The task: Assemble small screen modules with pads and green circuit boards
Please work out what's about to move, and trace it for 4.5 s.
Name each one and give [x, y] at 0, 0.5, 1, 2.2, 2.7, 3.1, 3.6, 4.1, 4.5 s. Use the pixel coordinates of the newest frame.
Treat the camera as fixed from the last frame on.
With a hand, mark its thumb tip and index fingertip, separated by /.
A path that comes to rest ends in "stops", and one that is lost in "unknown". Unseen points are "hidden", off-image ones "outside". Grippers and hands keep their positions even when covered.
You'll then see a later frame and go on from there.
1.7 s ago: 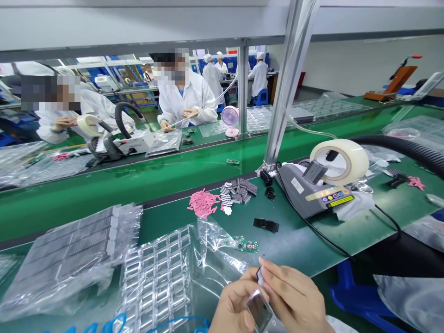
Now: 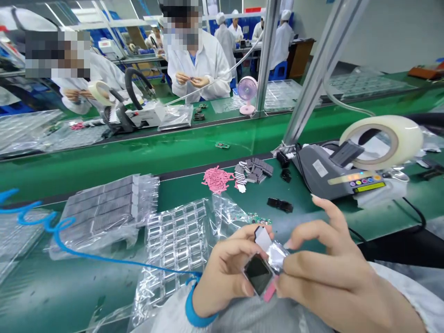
clear plastic screen frame: [258, 276] [293, 271] [300, 275] hidden hidden hidden [319, 283] [321, 286] [306, 252]
dark LCD glass panel: [257, 274] [291, 268] [300, 274] hidden hidden hidden hidden hidden hidden
white backing pad: [264, 240] [295, 236] [304, 240] [291, 249] [305, 260] [312, 276] hidden hidden hidden
pink connector strip: [270, 290] [302, 286] [312, 290] [306, 250] [314, 265] [321, 278] [322, 277] [325, 281] [308, 246]
left hand: [253, 297]/[267, 262] [295, 292]/[299, 258] [298, 292]/[311, 266] [303, 270]/[301, 244] [315, 291]/[320, 263] [322, 292]/[321, 287] [320, 286]/[320, 279] [323, 288]/[326, 297] [302, 246]/[299, 259]
right hand: [287, 266]/[295, 297] [326, 276]/[317, 290] [312, 231]/[290, 239] [314, 268]/[299, 261] [327, 266]/[310, 267] [334, 291]/[315, 276] [337, 270]/[328, 281] [339, 273]/[324, 281] [336, 247]/[323, 232]

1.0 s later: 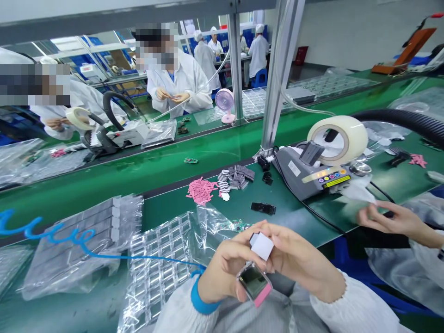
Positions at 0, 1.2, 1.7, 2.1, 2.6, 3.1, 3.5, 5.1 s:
clear plastic screen frame: [253, 282] hidden hidden hidden [266, 287] [270, 290] [264, 258] [326, 243]
dark LCD glass panel: [253, 281] hidden hidden hidden hidden hidden hidden [326, 242]
white backing pad: [262, 246] [248, 257] [263, 265] [262, 281] hidden hidden hidden hidden
pink connector strip: [262, 295] [260, 256] [265, 270] [270, 282] [269, 281] [274, 284] [266, 251] [325, 231]
left hand: [244, 300]/[268, 271] [250, 277]/[259, 250] [273, 294]/[273, 267] [270, 295]/[269, 291] [267, 290]/[267, 284] [271, 292]/[273, 300] [259, 252]/[258, 265] [317, 234]/[323, 240]
right hand: [268, 236]/[253, 246] [269, 273]/[252, 268] [281, 269]/[265, 272] [278, 293]/[267, 281] [279, 273]/[276, 284] [286, 275]/[272, 285] [295, 248]/[285, 234] [441, 289]/[441, 293]

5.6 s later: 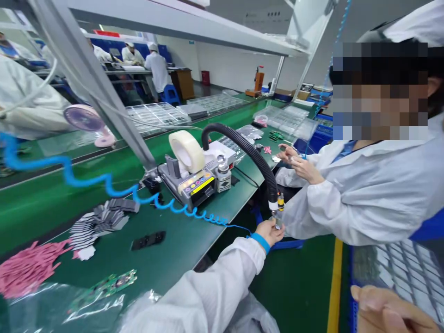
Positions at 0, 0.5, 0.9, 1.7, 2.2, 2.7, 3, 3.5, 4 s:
clear plastic screen frame: [278, 223] [264, 249] [188, 279] [119, 301] [107, 308] [108, 305] outside outside outside
dark LCD glass panel: [278, 223] [264, 249] [188, 278] [120, 299] [107, 306] [108, 304] outside hidden hidden
pink connector strip: [215, 251] [263, 238] [190, 258] [124, 278] [112, 285] [113, 283] outside outside outside
clear protective film: [266, 286] [323, 285] [236, 291] [148, 284] [122, 302] [112, 305] hidden hidden hidden
left hand: [274, 213]/[277, 214] [257, 240]/[262, 241] [180, 269]/[185, 268] [114, 289]/[117, 291] [103, 296]/[103, 301] [102, 293]/[98, 306] outside outside outside

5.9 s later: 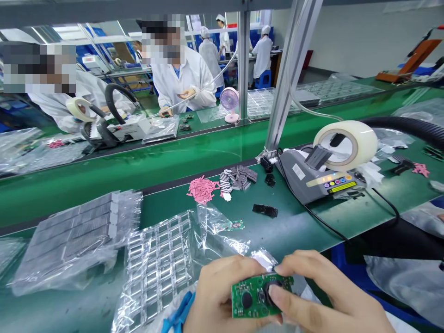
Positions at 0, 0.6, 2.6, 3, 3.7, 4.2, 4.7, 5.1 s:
green circuit board: [260, 296] [257, 288] [149, 166] stops
clear plastic screen frame: hidden hidden hidden hidden [245, 266] [240, 225] [288, 217] [265, 195]
left hand: [283, 327]/[274, 286] [272, 332]/[257, 284] [178, 188]/[179, 186] [188, 227]/[186, 228] [248, 287]/[253, 252] [237, 218]/[241, 215] [286, 204]/[288, 205] [260, 189]/[268, 184]
right hand: [279, 293]/[278, 280] [277, 294]/[262, 295] unknown

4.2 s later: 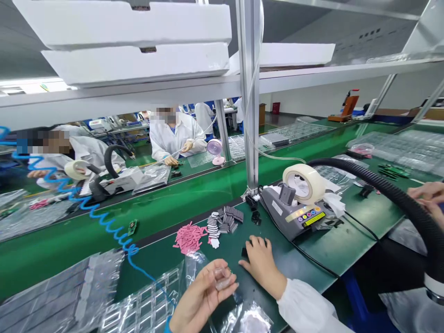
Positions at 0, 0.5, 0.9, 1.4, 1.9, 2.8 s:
clear plastic screen frame: [223, 278] [267, 262] [248, 239] [286, 244] [431, 297] [421, 291]
dark LCD glass panel: hidden hidden [269, 246] [304, 259] [425, 297] hidden
left hand: [218, 270]/[225, 266] [264, 248]/[267, 248] [243, 233]/[249, 228] [284, 236]/[289, 237] [428, 289]/[433, 295] [432, 288]/[429, 289]
right hand: [238, 250]/[242, 242] [247, 244]/[249, 240] [260, 245]/[260, 240] [307, 252]/[294, 250] [420, 292]/[407, 285] [410, 284]/[398, 278]

